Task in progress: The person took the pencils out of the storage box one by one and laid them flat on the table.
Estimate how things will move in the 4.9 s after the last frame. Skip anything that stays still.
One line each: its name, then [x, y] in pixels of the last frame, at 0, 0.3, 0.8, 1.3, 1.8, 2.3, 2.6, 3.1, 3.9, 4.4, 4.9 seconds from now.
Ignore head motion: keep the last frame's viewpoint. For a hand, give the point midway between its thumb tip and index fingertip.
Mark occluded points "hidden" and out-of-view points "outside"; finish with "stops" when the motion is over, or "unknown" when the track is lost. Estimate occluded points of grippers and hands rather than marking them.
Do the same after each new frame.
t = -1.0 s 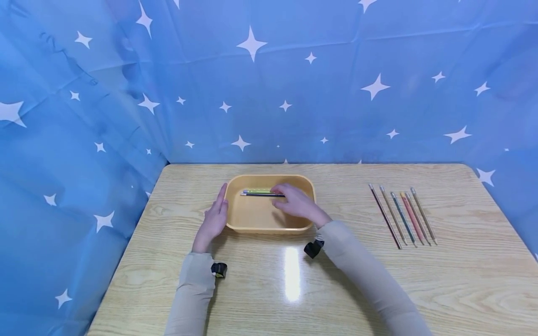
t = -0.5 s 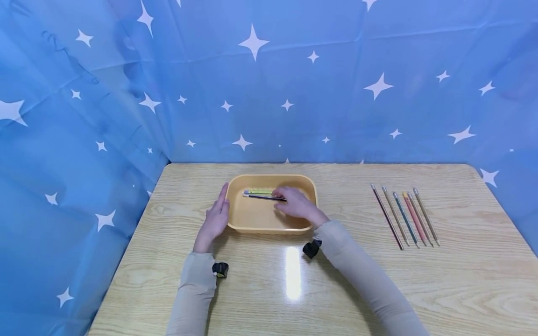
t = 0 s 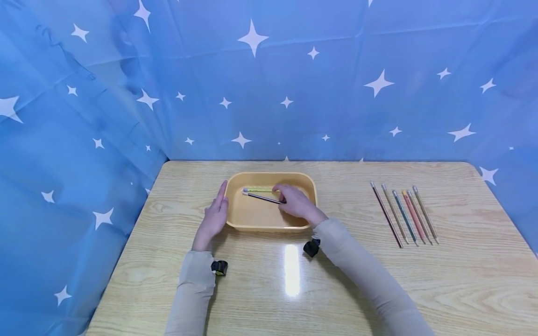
dark blue pencil: [270, 200] [270, 200] [269, 202] [267, 193] [273, 193] [293, 192] [311, 190] [338, 200] [379, 215] [376, 212] [374, 212]
right hand: [282, 198] [282, 199] [280, 205] [279, 198] [286, 199] [305, 196] [320, 194] [348, 203] [386, 214] stops

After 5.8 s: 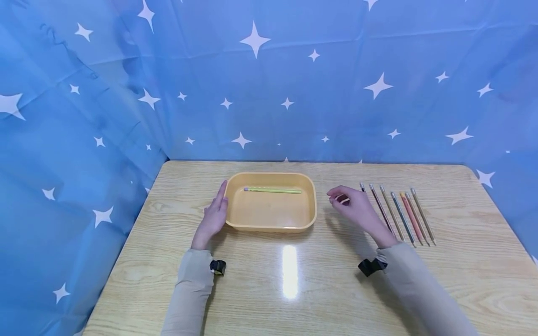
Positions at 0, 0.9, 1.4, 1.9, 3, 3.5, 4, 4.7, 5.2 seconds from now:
yellow-green pencil: [272, 190] [272, 190] [272, 190] [272, 191] [274, 200] [272, 198] [281, 188] [328, 195] [350, 207]
right hand: [336, 197] [290, 194] [278, 194] [275, 194] [279, 196] [278, 196] [285, 185] [332, 190] [355, 202]

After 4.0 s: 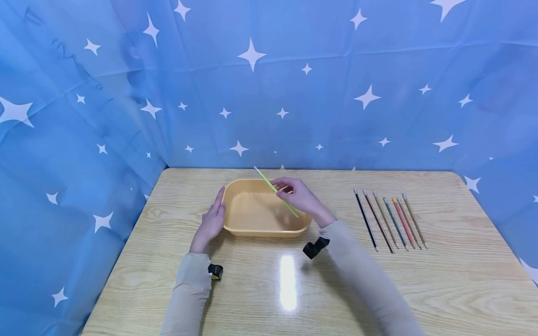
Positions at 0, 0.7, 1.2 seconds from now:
yellow-green pencil: [277, 192] [322, 199] [344, 210]
right hand: [281, 190] [326, 194] [349, 206]

